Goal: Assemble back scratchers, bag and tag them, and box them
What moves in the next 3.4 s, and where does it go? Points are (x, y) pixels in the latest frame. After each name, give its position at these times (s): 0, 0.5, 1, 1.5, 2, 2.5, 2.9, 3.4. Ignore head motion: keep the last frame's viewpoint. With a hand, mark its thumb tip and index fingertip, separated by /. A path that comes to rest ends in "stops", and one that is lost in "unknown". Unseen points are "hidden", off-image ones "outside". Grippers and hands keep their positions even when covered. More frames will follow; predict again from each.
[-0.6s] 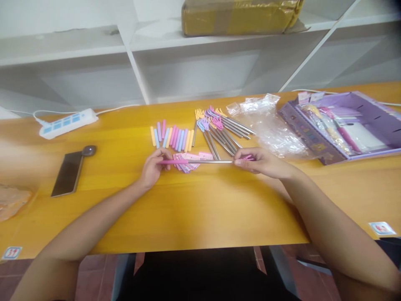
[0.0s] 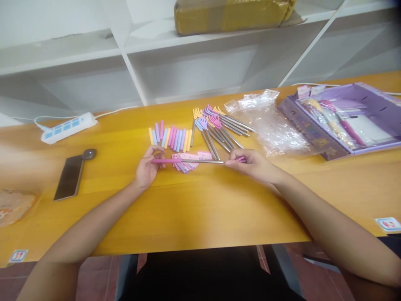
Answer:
telescopic metal back scratcher with pink claw: (212, 161) (211, 162) (212, 167) (207, 177) (205, 180) (206, 172) (215, 123) (198, 137)
pink handle grip: (167, 161) (165, 159) (174, 164) (181, 174) (181, 177) (182, 169) (165, 128) (159, 143)
left hand: (155, 156)/(162, 153) (152, 156)/(160, 149) (162, 164)/(170, 156) (171, 176)/(179, 162) (173, 179)/(181, 164) (168, 167)/(176, 156) (158, 133)/(162, 130) (160, 149)/(149, 152)
right hand: (225, 163)/(236, 168) (224, 164)/(236, 168) (221, 171)/(233, 173) (211, 181)/(224, 182) (209, 183)/(222, 186) (210, 174)/(221, 178) (228, 132)/(235, 120) (229, 138)/(218, 137)

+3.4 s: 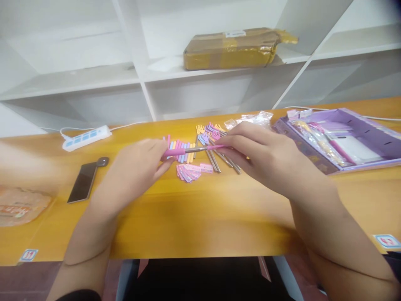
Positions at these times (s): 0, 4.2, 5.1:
telescopic metal back scratcher with pink claw: (202, 149) (217, 105) (195, 144)
pink handle grip: (170, 153) (118, 127) (169, 150)
left hand: (171, 158)/(161, 159) (110, 128)/(106, 140) (153, 142)/(150, 157)
right hand: (226, 151)/(217, 149) (305, 90)/(312, 88) (231, 141)/(225, 139)

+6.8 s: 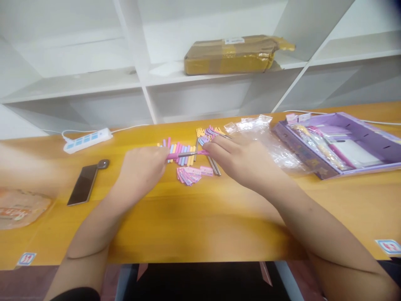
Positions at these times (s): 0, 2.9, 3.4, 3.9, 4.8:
telescopic metal back scratcher with pink claw: (193, 154) hidden (249, 94) (219, 112) (197, 149)
pink handle grip: (171, 156) hidden (83, 126) (135, 134) (173, 153)

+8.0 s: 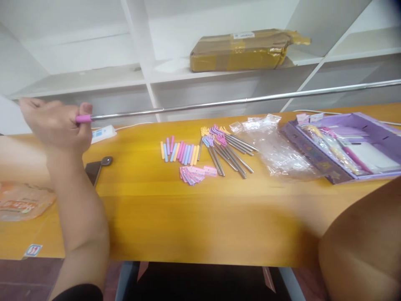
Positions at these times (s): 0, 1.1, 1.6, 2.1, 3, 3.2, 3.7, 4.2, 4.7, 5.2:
telescopic metal back scratcher with pink claw: (257, 99) hidden hidden (237, 112) (200, 161) (204, 163) (201, 164) (207, 177) (212, 177) (217, 180)
pink handle grip: (81, 119) hidden hidden (141, 130) (188, 178) (191, 178) (191, 178) (196, 196) (201, 191) hidden
clear plastic sleeve bag: hidden hidden hidden hidden hidden (271, 150) (306, 148) (196, 184) (199, 188) (162, 159)

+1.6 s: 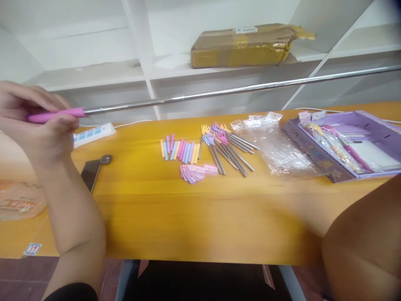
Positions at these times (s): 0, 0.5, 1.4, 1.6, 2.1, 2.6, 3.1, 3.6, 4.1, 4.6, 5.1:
telescopic metal back scratcher with pink claw: hidden (240, 107) (200, 158) (205, 161) (201, 162) (208, 175) (213, 175) (218, 178) (218, 177) (214, 181) (208, 184)
pink handle grip: hidden (140, 126) (188, 176) (192, 176) (191, 176) (197, 194) (201, 189) hidden hidden hidden hidden
clear plastic sleeve bag: hidden hidden hidden (271, 148) (309, 146) (196, 182) (199, 186) (162, 157) (158, 155) (169, 158) (161, 161)

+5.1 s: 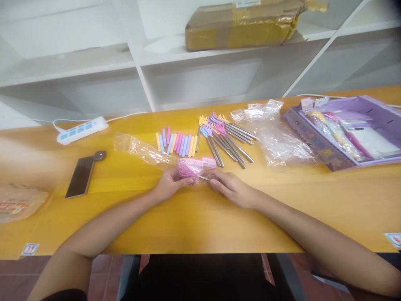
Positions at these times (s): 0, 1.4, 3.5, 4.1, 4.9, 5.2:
telescopic metal back scratcher with pink claw: (206, 178) (199, 175) (167, 177) (170, 165) (176, 168) (176, 165)
pink handle grip: hidden hidden (192, 188) (184, 185) (192, 186) (190, 184)
clear plastic sleeve bag: (155, 157) (155, 162) (155, 173) (165, 163) (173, 164) (174, 163)
right hand: (211, 180)/(202, 179) (206, 179)/(205, 179) (202, 202)/(202, 185) (197, 199)/(195, 186) (206, 197)/(203, 197) (203, 197)/(201, 196)

